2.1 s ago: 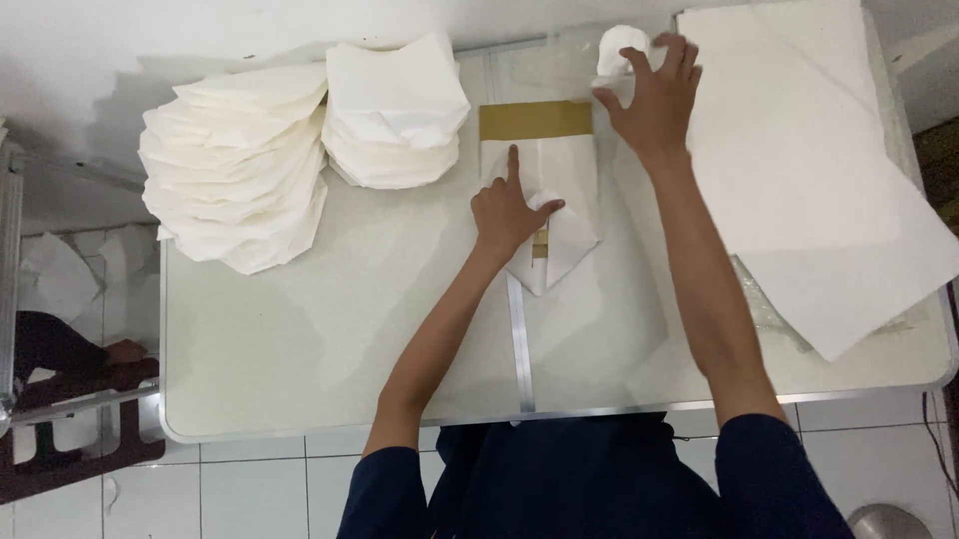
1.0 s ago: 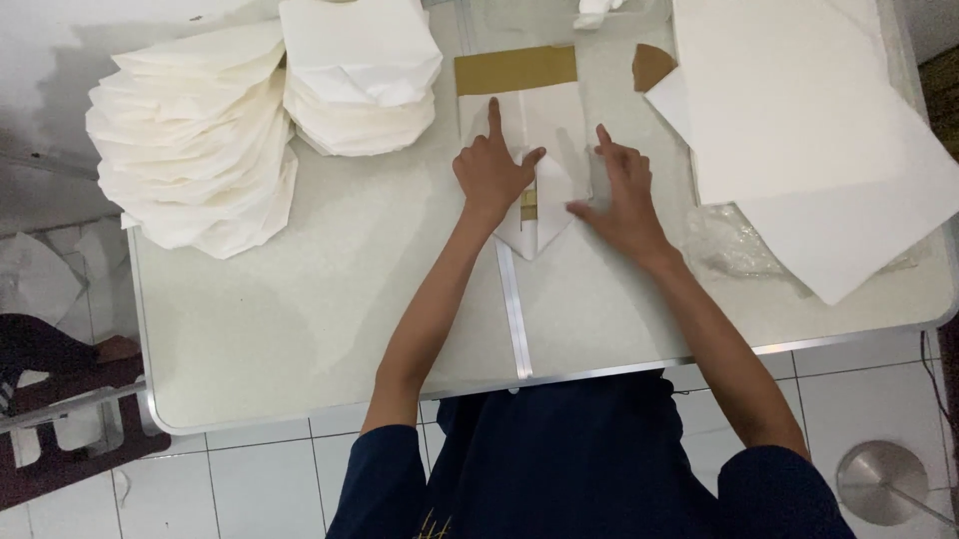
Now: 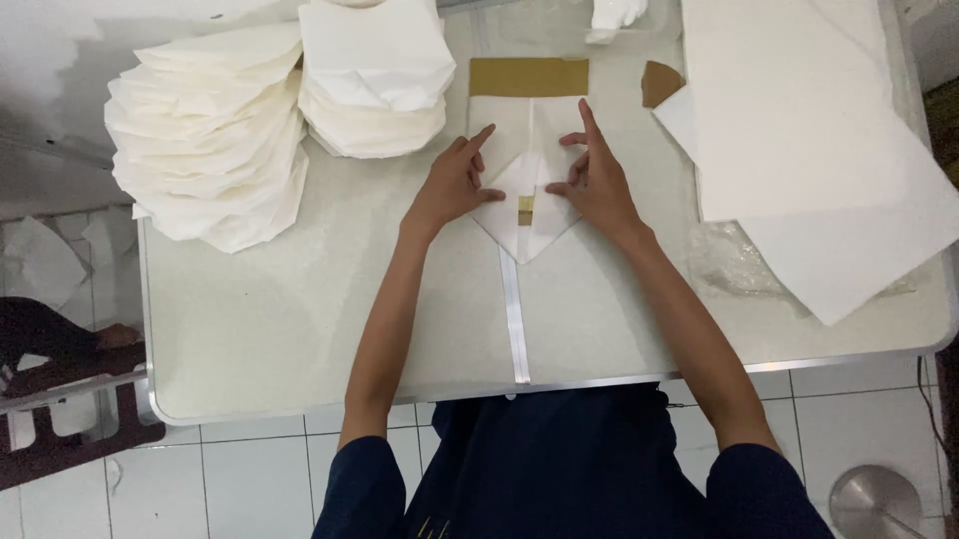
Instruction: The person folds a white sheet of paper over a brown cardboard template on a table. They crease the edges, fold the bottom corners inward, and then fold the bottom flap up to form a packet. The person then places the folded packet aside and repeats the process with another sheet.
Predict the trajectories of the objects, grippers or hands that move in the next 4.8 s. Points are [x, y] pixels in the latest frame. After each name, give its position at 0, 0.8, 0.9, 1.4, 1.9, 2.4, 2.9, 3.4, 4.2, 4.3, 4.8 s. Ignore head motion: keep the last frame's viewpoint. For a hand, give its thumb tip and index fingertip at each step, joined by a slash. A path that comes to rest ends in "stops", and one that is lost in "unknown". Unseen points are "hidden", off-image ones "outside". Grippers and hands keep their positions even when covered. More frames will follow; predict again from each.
left hand: [504, 198]/[491, 128] [519, 158]/[483, 111] [518, 156]/[487, 115] [507, 163]/[488, 116] [520, 153]/[484, 116] [490, 147]/[482, 122] [507, 204]/[510, 185] [510, 196]/[507, 180] [515, 196]/[508, 178] [516, 190]/[508, 174] [517, 197]/[519, 188]
right hand: [547, 186]/[586, 103] [530, 166]/[557, 102] [496, 195]/[524, 117] [501, 250]/[500, 159] [538, 227]/[571, 149] [545, 217]/[583, 143] [553, 189]/[564, 124] [563, 173]/[576, 123] [557, 192]/[563, 141] [555, 188]/[564, 139] [556, 192]/[556, 145]

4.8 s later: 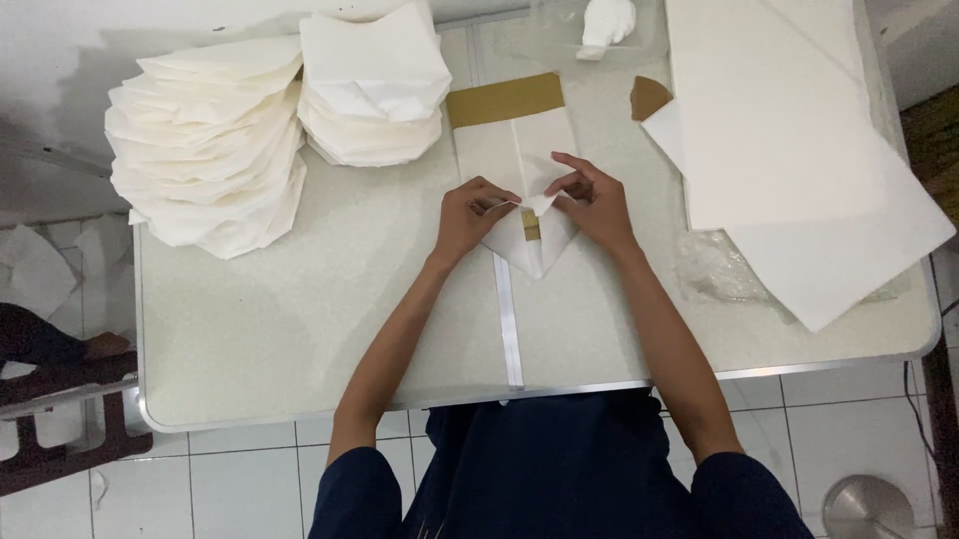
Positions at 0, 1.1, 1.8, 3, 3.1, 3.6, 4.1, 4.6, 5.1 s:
left hand: [514, 204]/[516, 196] [517, 217]/[525, 187] [538, 222]/[536, 176] [539, 272]/[533, 261] [538, 273]/[537, 270] [542, 276]/[544, 272] [543, 281]/[544, 268] [542, 270]/[540, 267] [530, 224]/[532, 220]
right hand: [552, 200]/[552, 154] [537, 215]/[546, 155] [537, 216]/[543, 160] [537, 212]/[555, 152] [537, 212]/[554, 152] [539, 215]/[549, 157] [549, 207]/[567, 137] [553, 211]/[555, 148] [537, 222]/[548, 145]

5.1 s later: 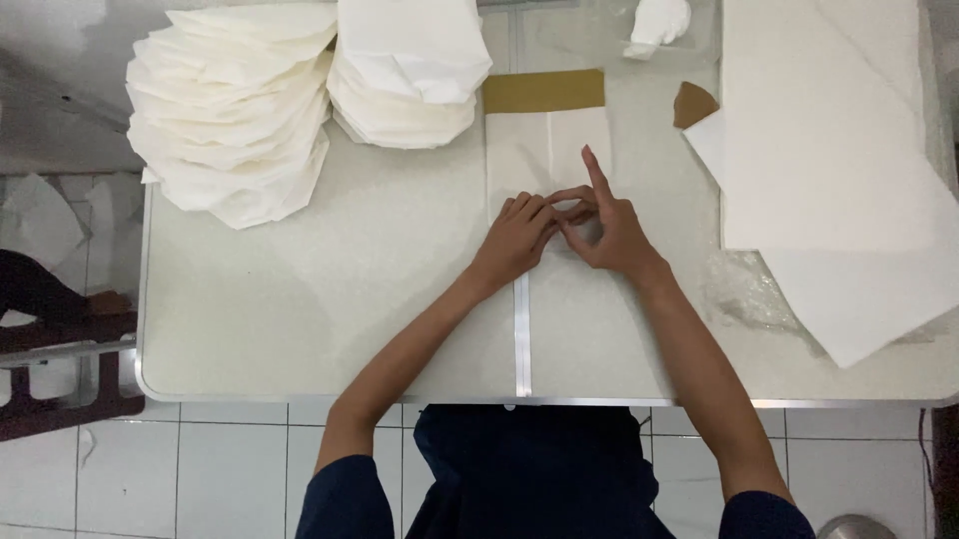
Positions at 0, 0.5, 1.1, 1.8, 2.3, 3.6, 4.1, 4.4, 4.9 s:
folded white paper packet: [548, 177] [547, 178] [545, 178] [541, 178] [543, 186] [565, 148] [592, 178] [578, 177] [582, 176]
brown cardboard template: [547, 157] [548, 156] [546, 157] [542, 158] [543, 167] [553, 131] [563, 176] [547, 177] [549, 175]
left hand: [554, 226]/[557, 223] [524, 199]/[522, 183] [533, 210]/[534, 201] [539, 241]/[550, 232] [547, 249]/[560, 249] [554, 237]/[573, 209] [477, 183]/[482, 190] [457, 179]/[465, 203] [458, 175]/[467, 202]
right hand: [564, 224]/[586, 145] [556, 234]/[570, 156] [550, 224]/[554, 167] [556, 246]/[568, 162] [600, 186]/[617, 137] [613, 186]/[694, 156] [675, 159]/[713, 117] [666, 162]/[680, 124] [669, 160]/[701, 122]

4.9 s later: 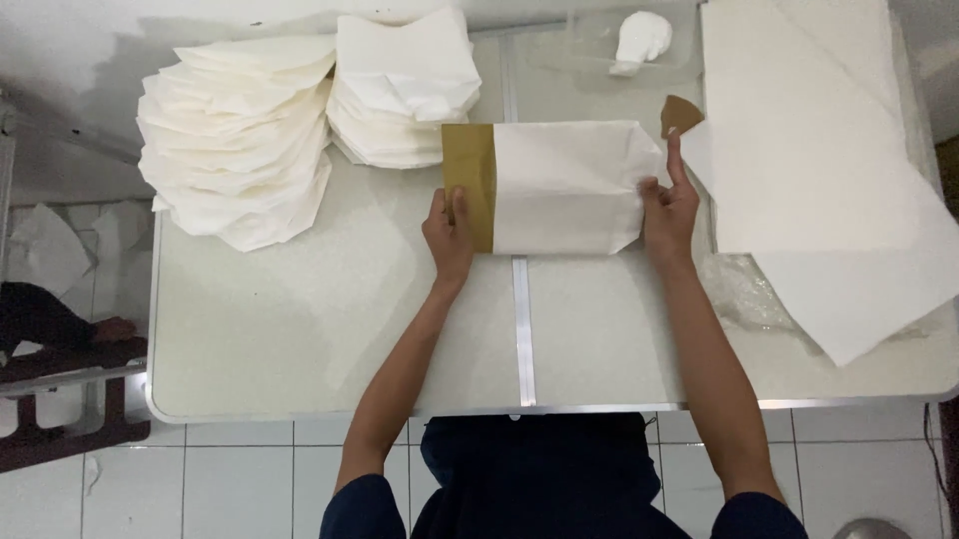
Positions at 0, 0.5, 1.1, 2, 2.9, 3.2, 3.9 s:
folded white paper packet: [575, 187] [578, 190] [608, 176] [593, 132] [407, 49] stops
brown cardboard template: [542, 187] [548, 191] [497, 181] [574, 248] [572, 252] [569, 235] [571, 232]
left hand: [454, 190]/[464, 216] [461, 194]/[468, 217] [415, 183]/[416, 211] [531, 184]/[526, 164] [548, 217]/[543, 187] [559, 208]/[536, 148] [561, 210]/[528, 136]
right hand: [656, 168]/[686, 132] [648, 175]/[675, 141] [693, 166]/[734, 134] [635, 185]/[683, 154] [447, 99]/[436, 37] [660, 153]/[696, 82] [705, 160]/[786, 115]

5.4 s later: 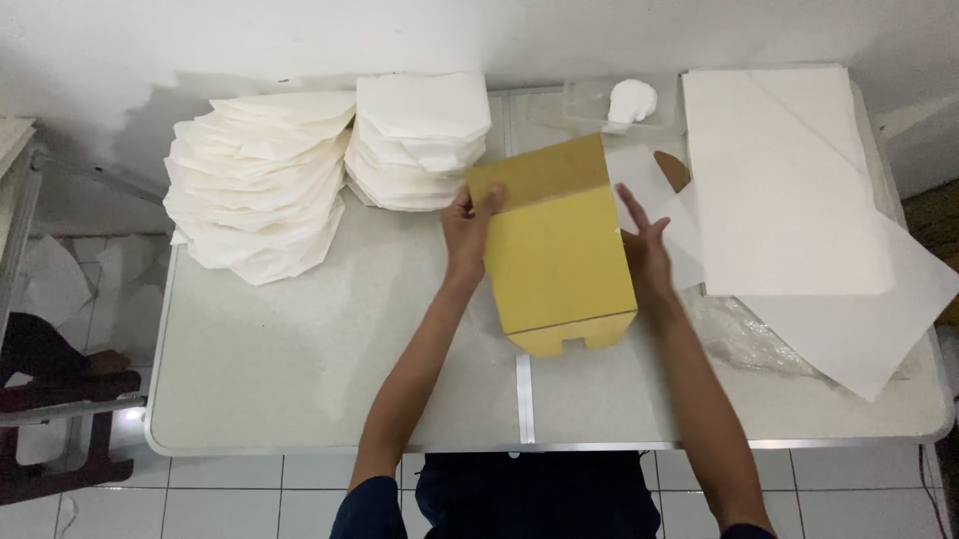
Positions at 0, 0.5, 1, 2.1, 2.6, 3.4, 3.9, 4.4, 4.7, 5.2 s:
brown cardboard template: [553, 247] [597, 215] [555, 234] [551, 244] [545, 241] [547, 242] [545, 241] stops
white paper sheet: [577, 255] [541, 260] [531, 268] [536, 279] [534, 279] [535, 279] [539, 273] [536, 270] [526, 274] [516, 274]
left hand: [505, 184]/[498, 184] [534, 245]/[526, 223] [496, 235]/[500, 226] [510, 245]/[493, 221] [501, 240]/[490, 215] [501, 242]/[491, 216] [558, 288]/[552, 241] [542, 269]/[552, 238] stops
right hand: [672, 218]/[623, 187] [658, 213]/[708, 173] [607, 233]/[632, 191] [599, 234]/[623, 198] [589, 244]/[615, 201] [588, 245]/[612, 202] [626, 229]/[653, 194] [627, 241]/[662, 192] [603, 249]/[646, 194] [570, 258]/[591, 207]

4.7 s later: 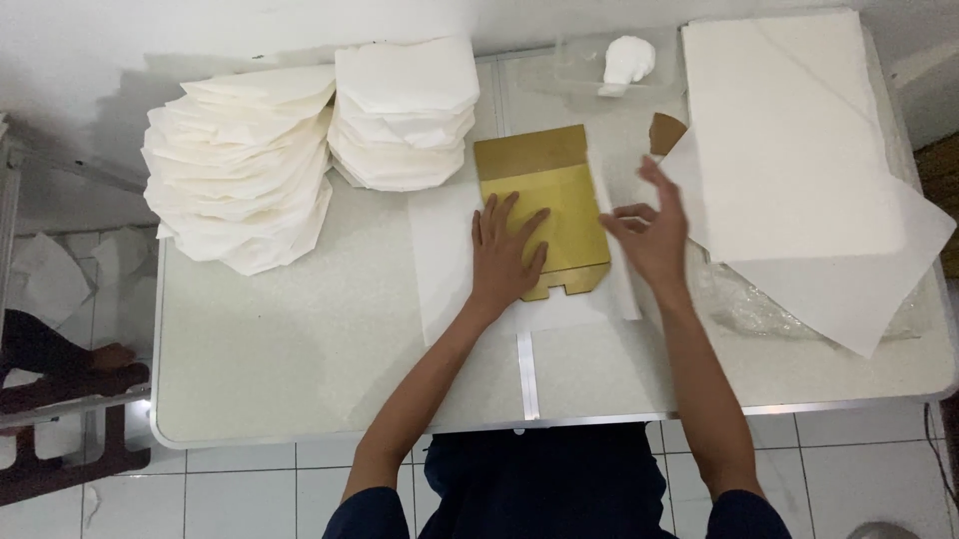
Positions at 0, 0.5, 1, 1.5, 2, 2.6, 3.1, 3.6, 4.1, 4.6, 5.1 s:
left hand: [543, 244]/[547, 212] [543, 244]/[545, 210] [549, 244]/[538, 205] [550, 243]/[539, 207] [527, 234]/[531, 201] [570, 195]/[571, 174] [566, 184]/[576, 161] [568, 184]/[578, 162] [546, 249]/[537, 201] [559, 249]/[534, 208] [556, 249]/[542, 206]
right hand: [604, 220]/[647, 161] [569, 231]/[590, 177] [643, 203]/[701, 144] [589, 214]/[642, 157] [561, 225]/[566, 185] [566, 230]/[580, 172] [578, 193]/[615, 111] [600, 292]/[634, 211] [609, 244]/[617, 170] [600, 94]/[639, 61] [558, 197]/[545, 180]

